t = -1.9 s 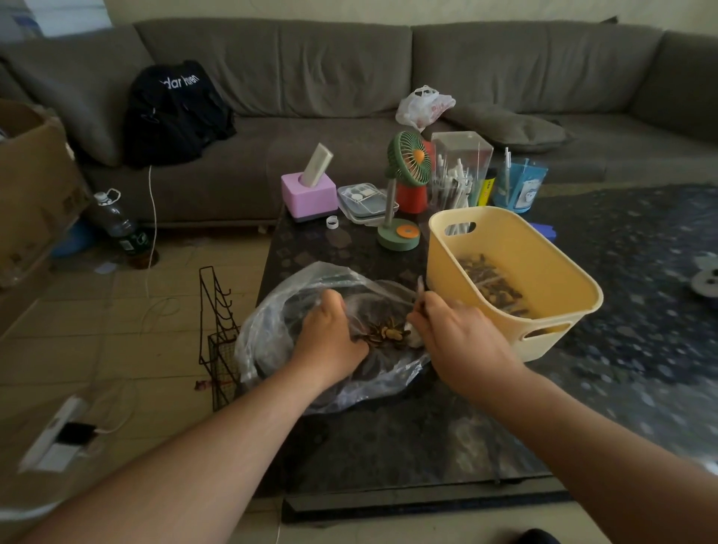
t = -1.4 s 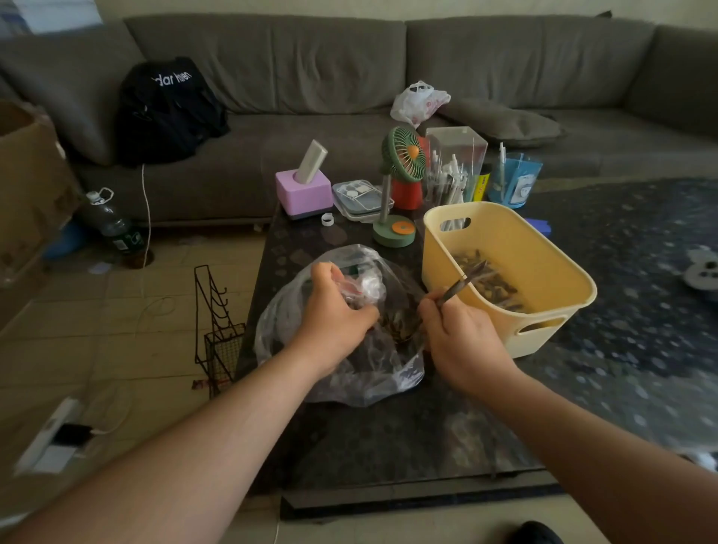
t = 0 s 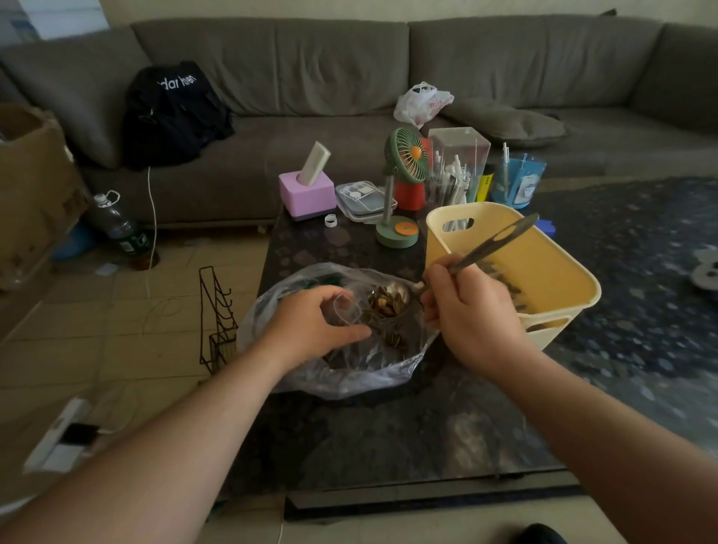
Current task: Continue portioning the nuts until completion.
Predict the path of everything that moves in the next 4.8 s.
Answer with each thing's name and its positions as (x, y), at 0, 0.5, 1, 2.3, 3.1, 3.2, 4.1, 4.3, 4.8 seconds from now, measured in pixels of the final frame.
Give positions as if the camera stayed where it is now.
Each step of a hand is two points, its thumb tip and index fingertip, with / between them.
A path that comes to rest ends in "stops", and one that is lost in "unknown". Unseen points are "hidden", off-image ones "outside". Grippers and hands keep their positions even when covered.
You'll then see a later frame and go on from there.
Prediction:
long metal spoon: (454, 267) (402, 288) (396, 327) (421, 285) (437, 288) (439, 288) (446, 295) (452, 298) (459, 308)
small clear zip bag: (344, 315) (345, 316) (341, 316) (347, 318) (350, 306) (348, 309) (364, 290) (359, 291) (348, 294)
large translucent plastic bag: (337, 334) (337, 334) (337, 334) (330, 340) (338, 336) (336, 336) (360, 332) (355, 336) (349, 337)
left hand: (370, 330)/(354, 294) (371, 326)/(358, 307) (368, 322)/(350, 307) (358, 330)/(339, 312) (346, 311)/(355, 305) (340, 312)/(350, 310) (390, 308)/(380, 304) (384, 308)/(379, 301) (369, 306)/(362, 289)
right hand: (436, 262)/(425, 289) (388, 290)/(384, 285) (381, 316)/(373, 300) (409, 298)/(423, 315) (417, 297)/(429, 312) (420, 300)/(433, 313) (426, 298)/(430, 312) (433, 298)/(432, 311) (442, 299)/(427, 310)

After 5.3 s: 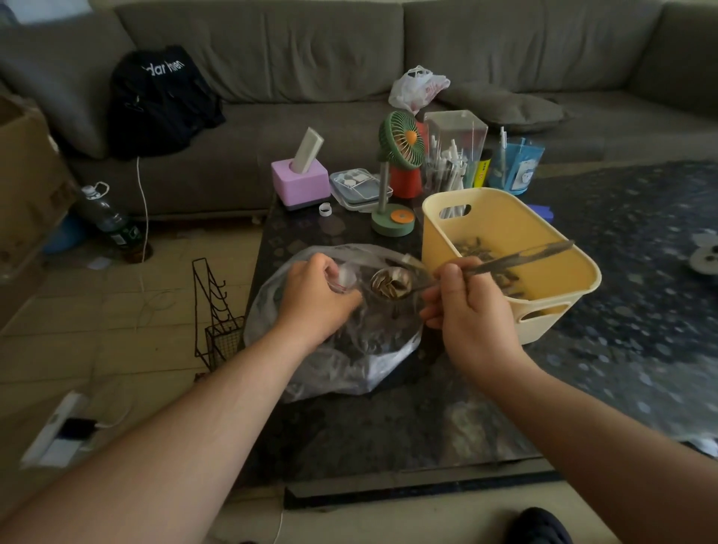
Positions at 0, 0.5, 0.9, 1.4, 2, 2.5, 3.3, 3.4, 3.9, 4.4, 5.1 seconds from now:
long metal spoon: (471, 270) (468, 244) (427, 260) (397, 299) (417, 308) (445, 342) (442, 353) stops
small clear zip bag: (343, 282) (338, 301) (342, 303) (357, 298) (352, 303) (336, 303) (355, 314) (350, 312) (321, 282) (358, 292) (370, 258)
large translucent plastic bag: (339, 323) (349, 332) (348, 336) (348, 336) (348, 336) (333, 331) (348, 344) stops
left hand: (358, 291)/(339, 275) (362, 326)/(343, 270) (375, 320)/(354, 286) (392, 303)/(374, 300) (388, 315)/(365, 286) (354, 321)/(347, 294) (378, 337)/(366, 291) (376, 339)/(358, 298) (327, 262)/(332, 261) (377, 302)/(382, 267) (401, 278)/(375, 241)
right hand: (449, 263)/(435, 274) (444, 238)/(430, 254) (410, 258)/(403, 272) (382, 306)/(376, 292) (399, 310)/(387, 291) (428, 336)/(404, 327) (413, 338)/(400, 331) (414, 337)/(400, 329) (411, 322)/(399, 323) (393, 245)/(380, 237) (377, 247)/(371, 242)

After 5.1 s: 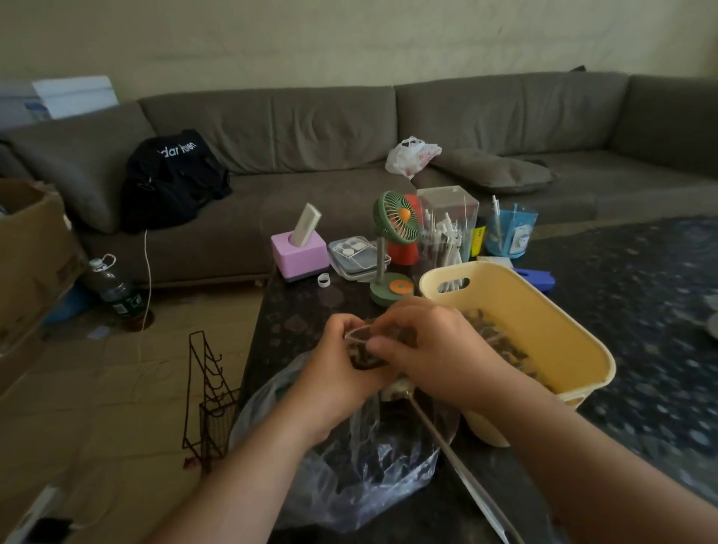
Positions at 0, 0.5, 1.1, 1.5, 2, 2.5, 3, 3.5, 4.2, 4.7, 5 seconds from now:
small clear zip bag: (366, 349) (391, 317) (384, 305) (379, 308) (381, 312) (385, 316) (382, 327) (384, 334) (377, 336) (371, 333) (373, 332)
left hand: (399, 368)/(370, 327) (397, 348)/(397, 322) (390, 334)/(397, 313) (386, 332)/(388, 316) (393, 335)/(388, 308) (396, 352)/(388, 313) (384, 328)/(383, 310) (370, 312)/(373, 300) (352, 314)/(358, 311) (341, 306)/(351, 303) (341, 305)/(356, 303)
right hand: (372, 339)/(366, 333) (392, 298)/(399, 279) (393, 312)/(392, 298) (389, 316)/(387, 300) (393, 315)/(386, 304) (392, 320)/(385, 310) (388, 321)/(382, 308) (391, 313)/(383, 304) (398, 307)/(394, 318) (395, 306)/(393, 312) (396, 303)/(395, 312)

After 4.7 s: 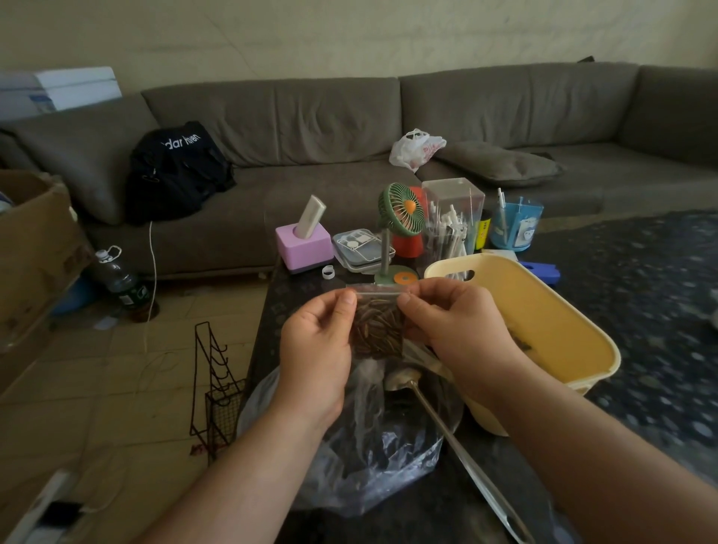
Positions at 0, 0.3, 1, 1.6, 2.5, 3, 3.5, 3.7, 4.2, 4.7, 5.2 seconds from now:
small clear zip bag: (377, 323) (379, 322) (388, 323) (388, 325) (395, 334) (382, 329) (387, 305) (376, 300) (381, 321) (392, 323) (383, 318)
left hand: (347, 296)/(357, 293) (348, 295)/(362, 294) (362, 300)/(371, 296) (363, 301)/(374, 298) (374, 308)/(381, 301) (359, 298)/(371, 301) (386, 314)/(374, 296) (363, 296)/(364, 286) (374, 304)/(376, 296) (362, 299)/(372, 298) (375, 310)/(386, 303)
right hand: (401, 296)/(399, 302) (402, 293)/(401, 302) (401, 295)/(395, 298) (393, 299)/(389, 299) (390, 305)/(388, 310) (397, 298)/(394, 307) (417, 284)/(411, 294) (406, 299)/(405, 295) (392, 302)/(383, 306) (404, 288)/(397, 298) (390, 302)/(386, 298)

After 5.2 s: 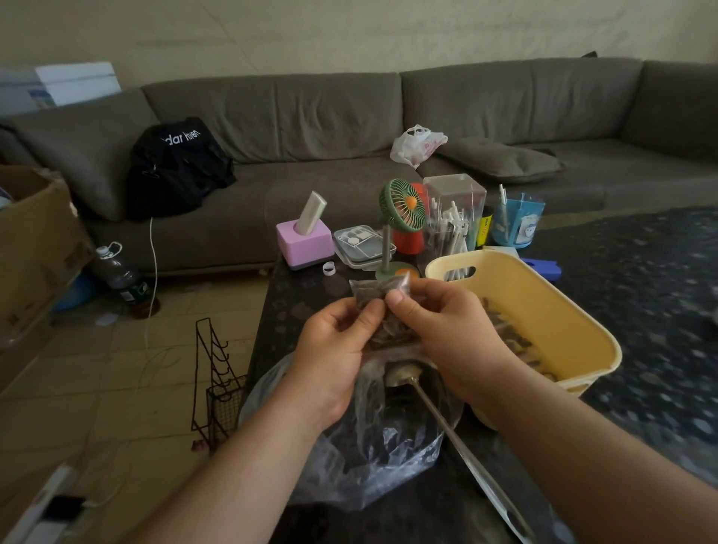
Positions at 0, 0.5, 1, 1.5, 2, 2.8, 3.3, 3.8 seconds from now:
small clear zip bag: (384, 314) (383, 296) (400, 296) (491, 262) (508, 270) (491, 382) (488, 378) hidden
yellow plastic basket: (521, 334) (521, 334) (521, 334) (510, 347) (514, 339) (530, 337) (531, 334) (515, 334)
left hand: (376, 306)/(387, 299) (387, 314)/(393, 297) (408, 314)/(407, 289) (427, 306)/(422, 306) (459, 336)/(454, 338) (472, 351)/(459, 357) (477, 347)/(463, 350) (443, 328)/(452, 333)
right hand: (391, 298)/(387, 294) (392, 303)/(392, 290) (410, 294)/(410, 284) (505, 248)/(494, 247) (521, 257)/(511, 254) (492, 373)/(489, 355) (489, 393)/(467, 359) (476, 342)/(461, 344)

